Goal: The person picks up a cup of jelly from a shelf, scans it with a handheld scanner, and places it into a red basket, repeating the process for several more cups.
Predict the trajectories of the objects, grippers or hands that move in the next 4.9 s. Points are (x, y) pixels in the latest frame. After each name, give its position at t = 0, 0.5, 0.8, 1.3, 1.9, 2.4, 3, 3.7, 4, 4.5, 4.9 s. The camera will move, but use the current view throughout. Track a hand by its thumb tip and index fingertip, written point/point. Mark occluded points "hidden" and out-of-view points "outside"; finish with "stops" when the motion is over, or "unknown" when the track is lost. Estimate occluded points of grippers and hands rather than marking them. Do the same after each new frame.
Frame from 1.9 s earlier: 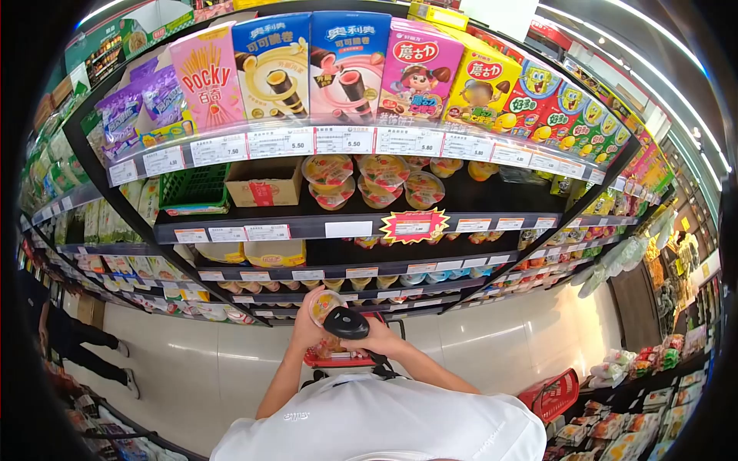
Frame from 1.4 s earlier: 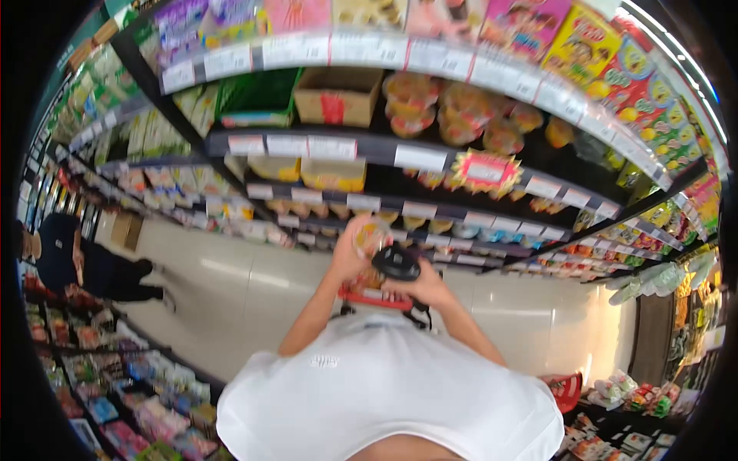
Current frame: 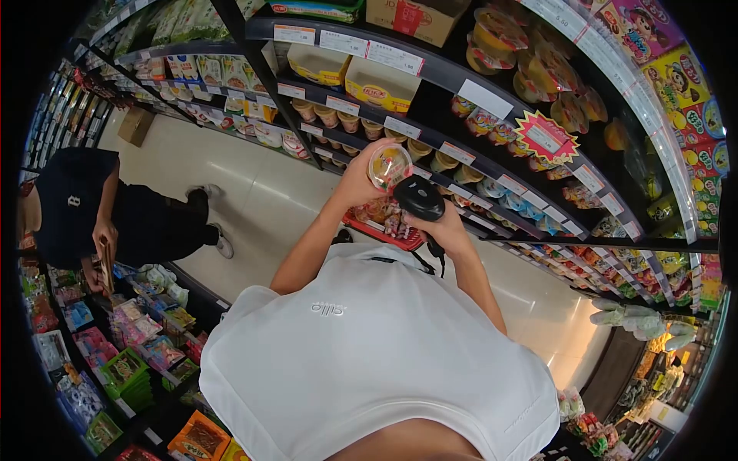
fruit jelly cup: (390, 167) (387, 169) (389, 170) (395, 170) (383, 163) (362, 184) (346, 202) (370, 213) (378, 217) (389, 222) (376, 198)
black handheld barcode scanner: (420, 198) (420, 201) (420, 201) (425, 198) (411, 191) (396, 238) (399, 238) stops
left hand: (398, 191)/(393, 140) (397, 193)/(391, 143) (399, 192)/(393, 143) (402, 198)/(401, 145) (393, 188)/(385, 139) (306, 239)/(312, 235) (351, 218)/(350, 199) (389, 236)/(373, 217) (400, 232)/(390, 220) (376, 229)/(361, 227) (346, 280)/(343, 291)
right hand: (405, 219)/(409, 205) (405, 222)/(409, 209) (406, 221)/(412, 211) (414, 213)/(421, 204) (402, 208)/(408, 197) (382, 238)/(398, 242) (347, 177)/(356, 176) (373, 204)/(365, 218) (384, 205)/(378, 214) (381, 214)/(383, 218) (370, 186)/(372, 192)

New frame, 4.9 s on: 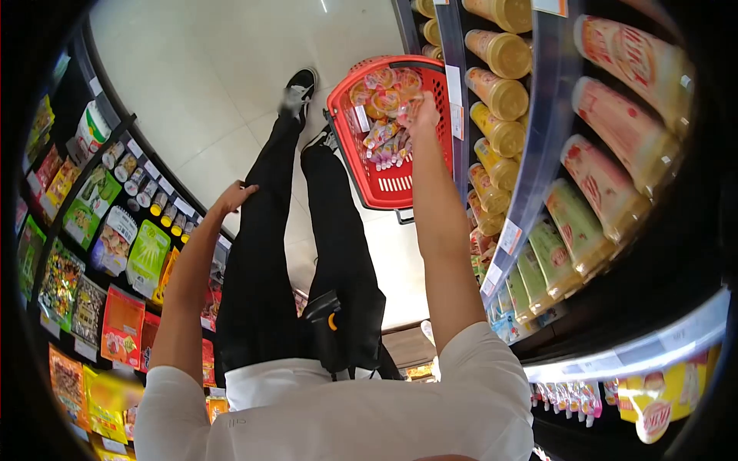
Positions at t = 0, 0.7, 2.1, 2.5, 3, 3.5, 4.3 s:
fruit jelly cup: hidden hidden outside (566, 457) outside outside hidden
left hand: (259, 186)/(246, 185) (266, 187)/(265, 183) (286, 252)/(283, 208) (304, 319)/(297, 271) (430, 447)/(461, 439) outside outside
right hand: (423, 92)/(415, 97) (392, 146)/(409, 138) outside outside/(567, 458) outside outside outside

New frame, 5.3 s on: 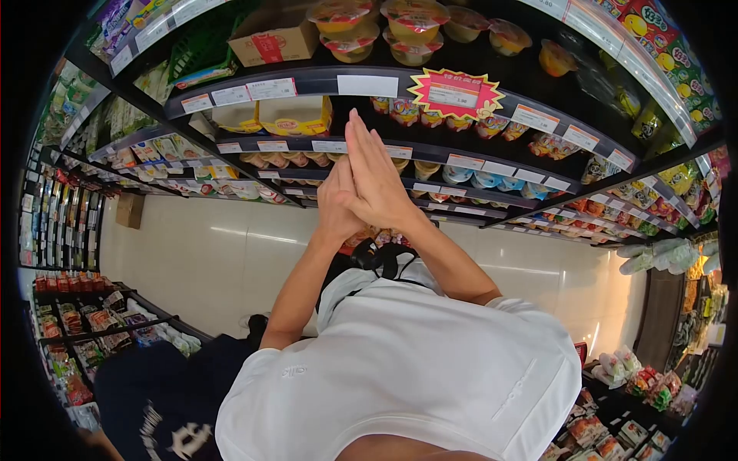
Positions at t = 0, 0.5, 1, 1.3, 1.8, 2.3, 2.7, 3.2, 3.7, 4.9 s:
fruit jelly cup: hidden (332, 157) (335, 158) (325, 154) (319, 163) (316, 184) (313, 176) (313, 178) (313, 179) (312, 190)
left hand: (379, 188)/(360, 156) (350, 159)/(312, 137) (352, 161)/(314, 140) (345, 156)/(304, 137) (344, 173)/(299, 143) (334, 190)/(298, 157) (334, 191)/(297, 154) (339, 191)/(300, 153) (339, 197)/(298, 155) (338, 203)/(293, 166)
right hand: (332, 198)/(352, 123) (317, 220)/(326, 146) (322, 223)/(328, 152) (324, 231)/(328, 163) (331, 224)/(325, 160) (308, 229)/(292, 156) (317, 231)/(297, 167) (318, 227)/(302, 168) (310, 232)/(303, 171) (312, 240)/(310, 194)

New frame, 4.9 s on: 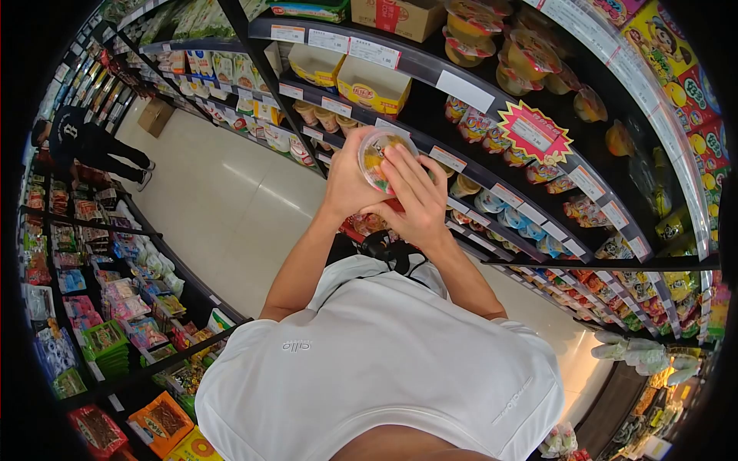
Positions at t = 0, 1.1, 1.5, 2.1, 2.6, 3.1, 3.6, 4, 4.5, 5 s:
black handheld barcode scanner: (379, 244) (379, 244) (379, 244) (379, 244) (379, 244) (375, 240) (377, 193) (397, 175) (378, 179) (374, 180)
fruit jelly cup: (386, 160) (385, 155) (387, 152) (386, 152) (366, 143) (334, 138) (336, 137) (357, 143) (358, 149) (352, 152)
left hand: (405, 183)/(377, 130) (402, 172)/(379, 123) (406, 174)/(381, 125) (405, 178)/(376, 124) (396, 168)/(355, 117) (365, 159)/(322, 114) (363, 155)/(323, 113) (369, 160)/(349, 117) (366, 163)/(355, 123) (359, 166)/(345, 127)
right hand: (367, 208)/(387, 163) (373, 204)/(381, 132) (371, 204)/(386, 139) (368, 204)/(389, 155) (380, 196)/(400, 178) (371, 247)/(387, 241) (389, 222)/(383, 200) (391, 209)/(394, 201) (378, 212)/(380, 205) (379, 215)/(383, 211)

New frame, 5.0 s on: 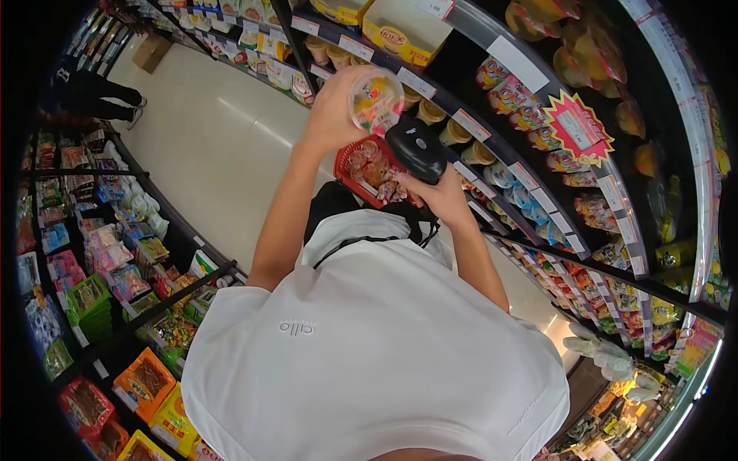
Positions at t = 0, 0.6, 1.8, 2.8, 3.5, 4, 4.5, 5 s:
black handheld barcode scanner: (416, 149) (367, 214) (384, 206) stops
fruit jelly cup: (377, 103) (337, 183) (359, 162) hidden hidden hidden hidden hidden
fruit jelly cup: (594, 58) (594, 58) (594, 58) (594, 58) (594, 58) (594, 58) (604, 63) (583, 92)
left hand: (383, 119)/(374, 73) (343, 196)/(336, 169) (322, 223)/(315, 217) (376, 106)/(378, 97) (424, 149)/(434, 144) (407, 129)/(415, 124) (406, 127)/(414, 122) (406, 124)/(420, 115)
right hand: (397, 180)/(401, 174) (362, 214)/(377, 197) (347, 173)/(354, 173) (438, 223)/(437, 222) (538, 149)/(531, 147) (616, 76)/(596, 73) (616, 75)/(605, 76) (596, 107)/(578, 114)

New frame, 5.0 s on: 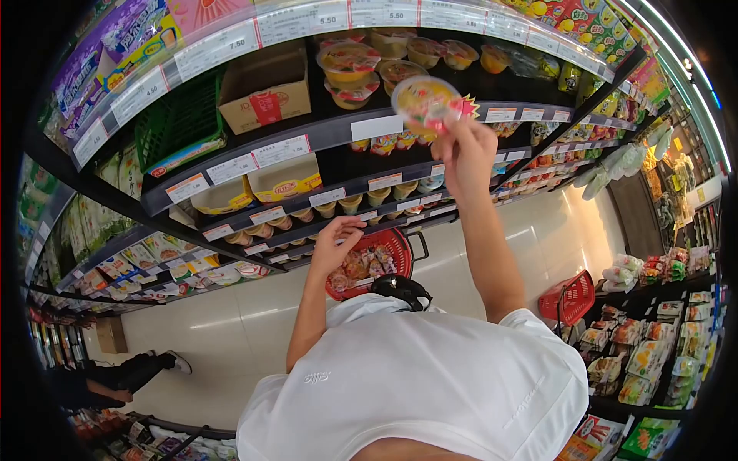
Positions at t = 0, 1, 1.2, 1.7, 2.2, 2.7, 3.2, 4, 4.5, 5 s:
black handheld barcode scanner: (389, 285) (389, 285) (389, 285) (389, 285) (389, 285) (382, 286) (382, 284) (391, 231) (388, 237) (390, 238)
fruit jelly cup: (428, 105) (373, 209) (370, 209) (370, 209) (369, 210) (332, 199) (337, 203) (351, 211) (355, 218) (355, 217)
left hand: (357, 234)/(358, 219) (391, 235)/(372, 184) (388, 233)/(367, 183) (387, 233)/(365, 186) (386, 231)/(364, 188) (352, 219)/(320, 178) (355, 223)/(327, 181) (358, 224)/(350, 192) (361, 230)/(357, 200) (361, 227)/(357, 199)
right hand: (447, 115)/(444, 133) (394, 222)/(395, 235) (392, 222)/(393, 233) (394, 224)/(393, 233) (393, 225)/(392, 236) (381, 274)/(391, 276) (380, 291)/(392, 281) (384, 253)/(385, 253) (382, 258)/(384, 255) (386, 261)/(388, 253)

